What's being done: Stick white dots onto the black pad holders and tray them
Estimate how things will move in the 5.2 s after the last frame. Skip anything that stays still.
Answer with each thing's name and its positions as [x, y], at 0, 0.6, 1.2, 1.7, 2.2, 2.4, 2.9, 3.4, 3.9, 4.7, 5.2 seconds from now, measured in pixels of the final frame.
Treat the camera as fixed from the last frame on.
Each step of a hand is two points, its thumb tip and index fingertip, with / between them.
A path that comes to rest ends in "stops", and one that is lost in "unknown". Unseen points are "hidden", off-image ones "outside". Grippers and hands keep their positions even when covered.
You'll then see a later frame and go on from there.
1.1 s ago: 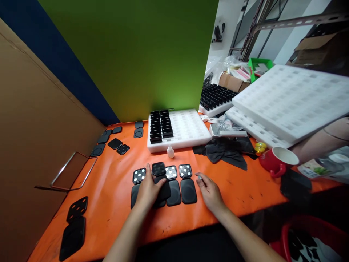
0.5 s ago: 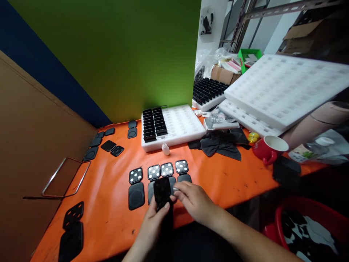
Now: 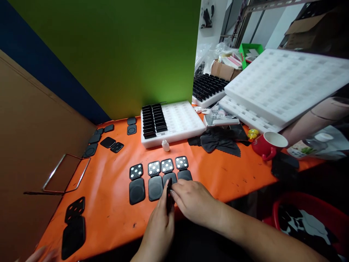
black hinged pad holder with dots: [170, 200] [166, 197] hidden hidden [173, 206] [176, 204] [177, 214] [170, 214] [167, 212] [171, 215] [174, 221]
small silver metal rod: [172, 191] [169, 199] [178, 199] [185, 199] [182, 193] [182, 195] [182, 201] [182, 207] [182, 213] [192, 200] [193, 223]
left hand: [171, 204]/[167, 183] [174, 204]/[172, 188] unknown
right hand: [173, 193]/[175, 196] [167, 201]/[171, 204] [179, 192]/[177, 197] [178, 204]/[180, 203] [181, 191]/[179, 201] [182, 194]/[185, 207] [184, 198]/[184, 213] [182, 204]/[180, 214] [182, 208]/[177, 217] [193, 195]/[191, 206] [183, 228]/[187, 236]

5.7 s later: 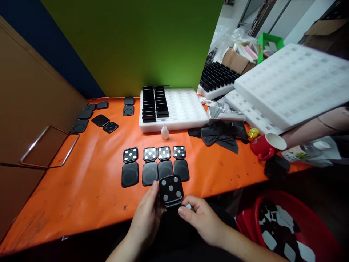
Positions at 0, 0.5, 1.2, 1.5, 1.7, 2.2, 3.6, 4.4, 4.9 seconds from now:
black hinged pad holder with dots: [173, 207] [178, 199] [181, 190] [197, 163] [194, 162] stops
small silver metal rod: [189, 207] [190, 200] [195, 192] [200, 170] [202, 160] [212, 154] [216, 151] [215, 152] [213, 152]
left hand: [159, 183]/[171, 180] [177, 189]/[177, 181] [180, 182]/[180, 174] [184, 187]/[186, 170] [185, 188]/[188, 170] [181, 185]/[185, 169] [171, 181]/[175, 173] [140, 174]/[136, 160] [122, 148]/[115, 140]
right hand: [180, 209]/[183, 217] [182, 202]/[187, 209] [188, 192]/[189, 198] [198, 159]/[203, 165] [196, 161]/[201, 162] [210, 153]/[208, 153] [216, 152]/[211, 149] [214, 153]/[211, 150] [212, 154]/[210, 151]

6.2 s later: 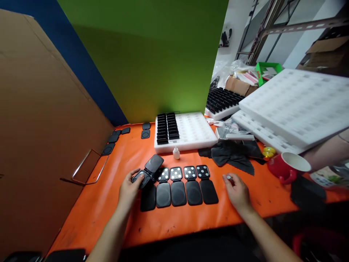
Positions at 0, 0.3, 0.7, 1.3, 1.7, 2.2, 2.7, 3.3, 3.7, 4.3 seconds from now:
small silver metal rod: [229, 178] [231, 176] [228, 175] [193, 196] [207, 196] [195, 201] [189, 201] [191, 203] [187, 207] [190, 209]
black hinged pad holder with dots: [46, 257] [46, 257] [97, 226] [168, 226] [179, 192] [181, 209] [189, 207] [190, 204] [188, 209] [193, 210]
left hand: [143, 173]/[140, 169] [139, 185]/[137, 175] [109, 224]/[103, 214] [173, 202]/[176, 196] [171, 208]/[169, 187] [183, 207]/[177, 191] [191, 216]/[186, 194] [190, 218]/[189, 198] [187, 215]/[182, 191] [192, 217]/[184, 192]
right hand: [224, 177]/[225, 178] [227, 176]/[225, 176] [225, 175]/[223, 175] [185, 197]/[185, 203] [199, 191]/[200, 201] [199, 201]/[192, 205] [191, 201]/[190, 206] [184, 210]/[188, 209] [189, 209]/[187, 212] [188, 212]/[189, 214]

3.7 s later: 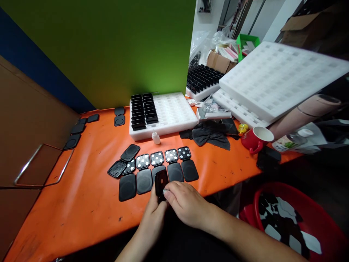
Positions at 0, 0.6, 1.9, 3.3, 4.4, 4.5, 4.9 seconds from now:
small silver metal rod: [165, 191] [169, 192] [177, 187] [173, 201] [214, 212] [223, 210] [221, 197]
black hinged pad holder with dots: [162, 195] [167, 195] [170, 198] [150, 201] [186, 203] [180, 195] [185, 198]
left hand: [167, 197]/[162, 176] [171, 199]/[164, 176] [171, 208]/[172, 185] [153, 190]/[155, 187] [179, 197]/[181, 187] [174, 183]/[174, 178] [182, 183]/[181, 180]
right hand: [167, 192]/[165, 195] [166, 196]/[169, 196] [170, 188]/[178, 197] [172, 190]/[166, 203] [210, 197]/[208, 210] [219, 199]/[216, 206] [220, 192]/[221, 199]

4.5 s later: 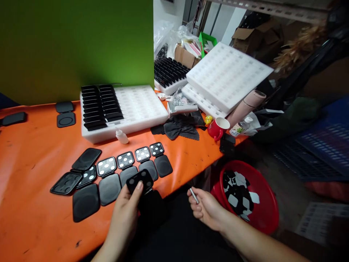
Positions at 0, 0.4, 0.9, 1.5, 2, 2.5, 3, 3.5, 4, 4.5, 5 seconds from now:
small silver metal rod: [194, 196] [192, 185] hidden hidden [189, 186] stops
black hinged pad holder with dots: [146, 196] [153, 198] [138, 216] [138, 214] stops
small white glue bottle: [122, 138] [122, 138] [119, 139] [144, 165] [140, 171] [139, 172] [139, 173] [142, 174] [143, 176] [124, 141] [110, 144]
left hand: [144, 184]/[144, 178] [154, 182]/[153, 179] [141, 215]/[142, 198] [138, 210]/[141, 190] [138, 210]/[139, 188] [138, 211]/[137, 188] [138, 210]/[136, 186] [138, 209]/[136, 186] [139, 211]/[136, 186] [138, 209]/[138, 189] [138, 208]/[140, 189]
right hand: [191, 188]/[189, 194] [192, 180]/[194, 186] [132, 132]/[121, 139] [139, 161]/[140, 163] [135, 168]/[134, 174] [135, 169]/[132, 176] [134, 171]/[132, 176] [138, 172]/[137, 176] [136, 179]/[136, 179] [125, 134]/[122, 137] [152, 132]/[151, 129]

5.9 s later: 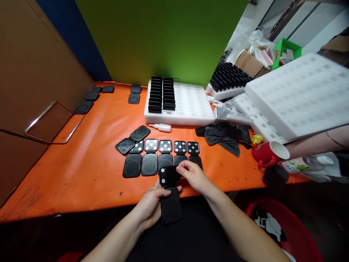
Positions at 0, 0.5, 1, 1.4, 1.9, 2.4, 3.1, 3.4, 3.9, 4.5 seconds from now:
black hinged pad holder with dots: [170, 194] [170, 195] [170, 195] [170, 194] [169, 194] [170, 194] [171, 194] [167, 197] [174, 209] [168, 196]
thin black square pad: [172, 175] [168, 177] [168, 177] [167, 177] [165, 176] [167, 179] [165, 174] [160, 179] [172, 206] [162, 184]
left hand: [172, 193]/[172, 173] [173, 194]/[173, 173] [174, 194]/[172, 173] [174, 194]/[171, 172] [171, 187]/[169, 172] [169, 187]/[168, 180] [160, 175]/[162, 178] [170, 180]/[165, 180] [177, 205]/[189, 195] [169, 187]/[164, 173]
right hand: [178, 167]/[179, 173] [172, 170]/[175, 176] [172, 171]/[176, 176] [173, 170]/[175, 176] [169, 178]/[171, 177] [172, 184]/[172, 184] [181, 189]/[175, 196] [173, 209]/[173, 207] [176, 200]/[173, 207] [174, 206]/[176, 211]

